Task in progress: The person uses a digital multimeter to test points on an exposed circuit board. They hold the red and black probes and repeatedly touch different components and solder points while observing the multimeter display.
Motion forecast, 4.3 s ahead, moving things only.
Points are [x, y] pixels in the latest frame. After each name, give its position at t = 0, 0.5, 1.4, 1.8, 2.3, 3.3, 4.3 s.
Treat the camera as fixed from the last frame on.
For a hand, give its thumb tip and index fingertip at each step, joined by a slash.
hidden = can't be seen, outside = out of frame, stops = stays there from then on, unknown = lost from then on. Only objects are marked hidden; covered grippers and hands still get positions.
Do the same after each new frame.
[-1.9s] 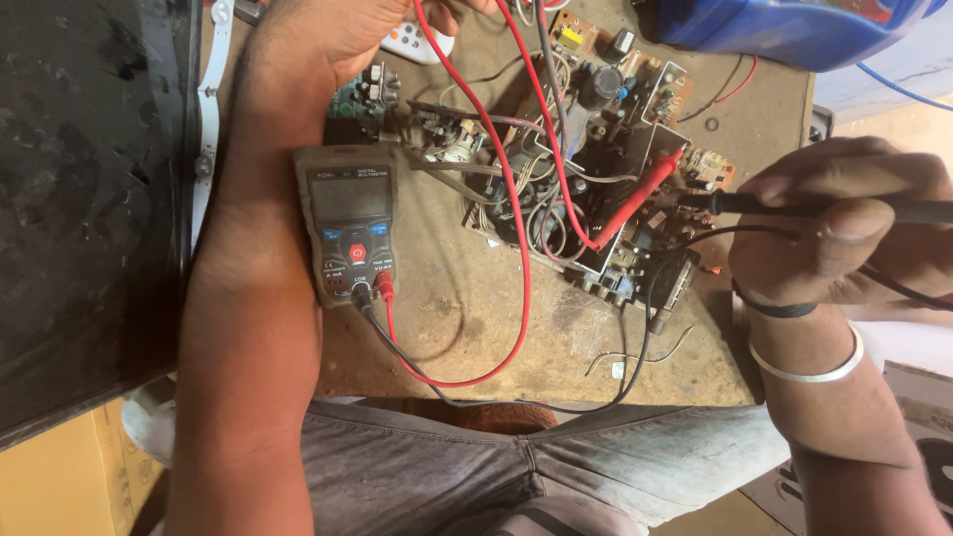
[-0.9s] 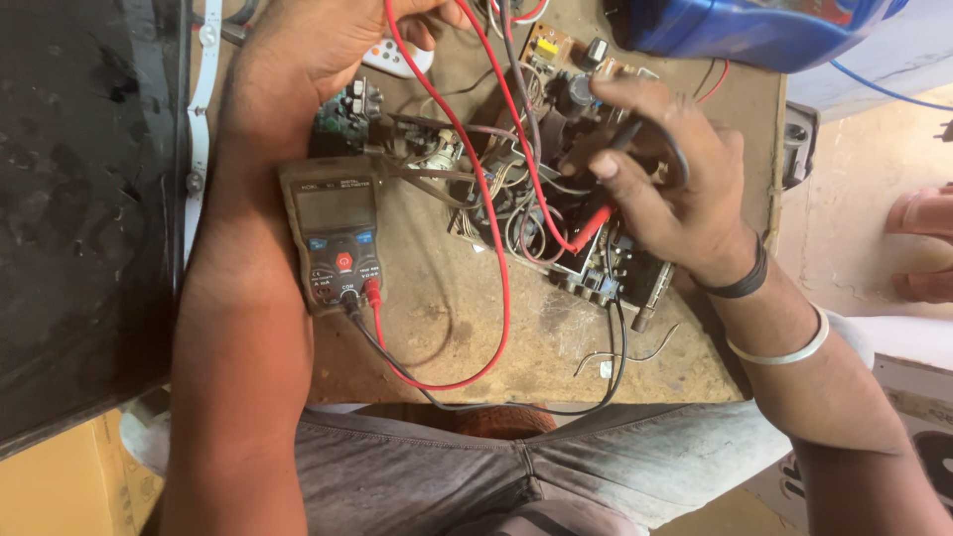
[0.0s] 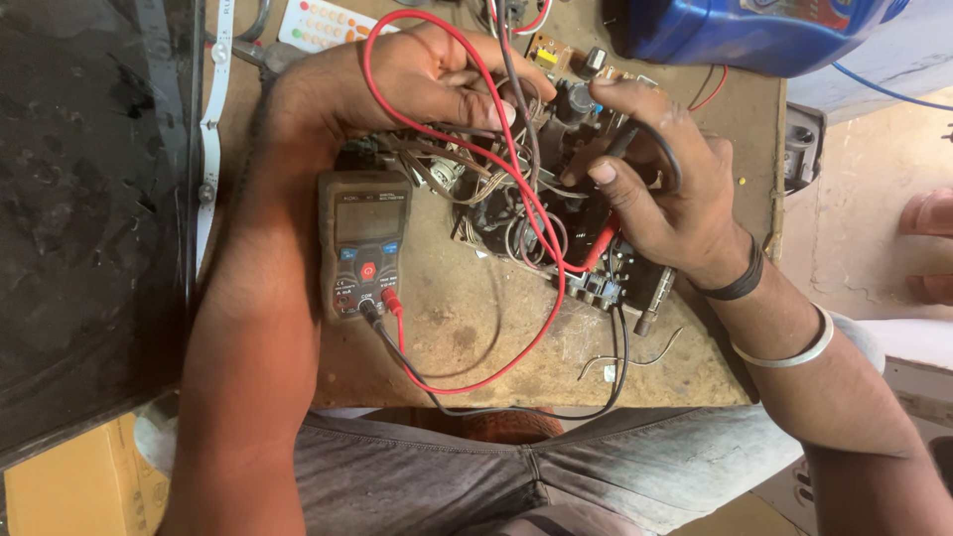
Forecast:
black multimeter probe: [612, 153] [638, 143] [688, 95] [637, 110] [630, 114] [640, 117] [621, 140]
left hand: [505, 128]/[545, 101] [508, 136]/[526, 119] [502, 148]/[541, 135] stops
right hand: [597, 158]/[608, 91] [625, 153]/[656, 70] [647, 118]/[697, 69] [610, 132]/[641, 82] [606, 136]/[628, 98] [620, 139]/[644, 90] [592, 157]/[619, 123]

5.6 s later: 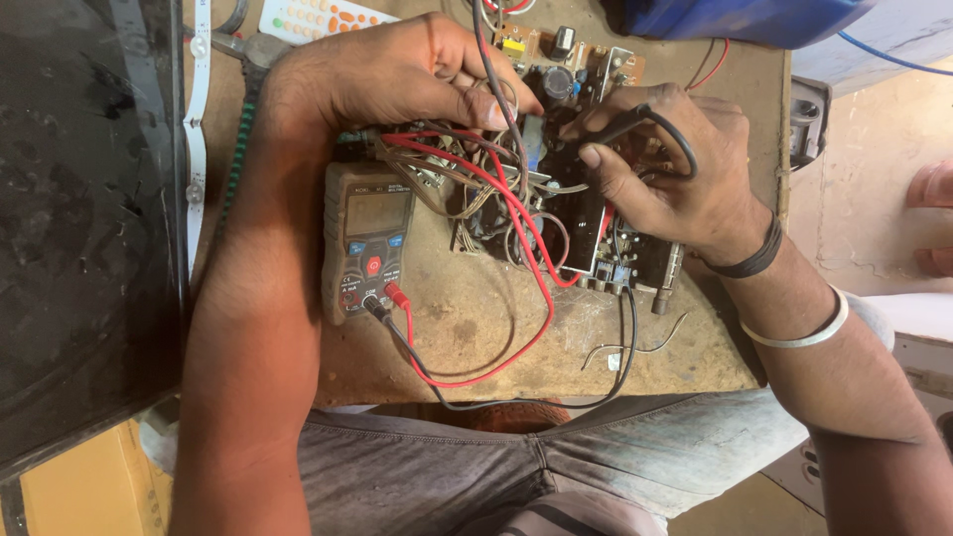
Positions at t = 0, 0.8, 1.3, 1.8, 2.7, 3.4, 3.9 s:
black multimeter probe: [608, 132] [656, 117] [654, 118] [640, 117] [660, 108] stops
right hand: [588, 148]/[606, 115] [631, 130]/[651, 102] [625, 126]/[644, 106] [613, 137]/[632, 113] [635, 113]/[660, 84] [644, 112]/[661, 88] [648, 113]/[666, 89]

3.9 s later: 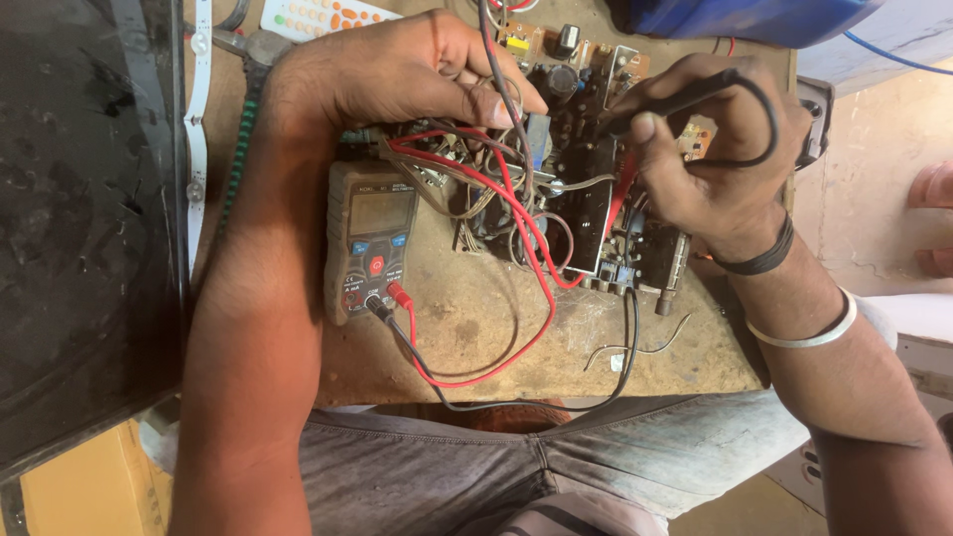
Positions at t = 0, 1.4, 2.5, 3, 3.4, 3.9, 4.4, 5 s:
black multimeter probe: [670, 103] [640, 99] [651, 86] [655, 84] [676, 69] [676, 66] [647, 87] [634, 96]
right hand: [654, 110]/[673, 86] [618, 114]/[639, 87] [626, 97]/[644, 77] [625, 97]/[647, 72] [655, 83]/[671, 61] [654, 82]/[669, 59] [623, 98]/[645, 75] [612, 105]/[629, 85]

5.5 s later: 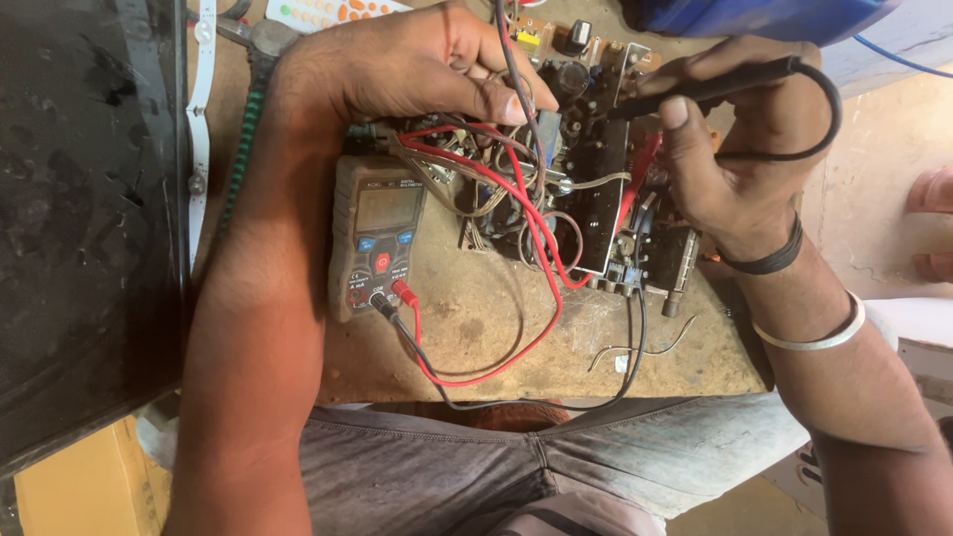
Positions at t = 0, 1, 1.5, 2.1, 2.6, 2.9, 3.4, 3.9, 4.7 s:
black multimeter probe: [700, 91] [671, 83] [674, 76] [681, 72] [680, 74] [688, 74] [685, 74] [700, 97] [671, 103]
right hand: [666, 94]/[699, 74] [642, 93]/[662, 72] [626, 95]/[658, 82] [639, 89]/[662, 76] [640, 91]/[659, 76] [647, 89]/[673, 72] [647, 89]/[673, 75] [659, 103]/[685, 80] [629, 124]/[652, 106]

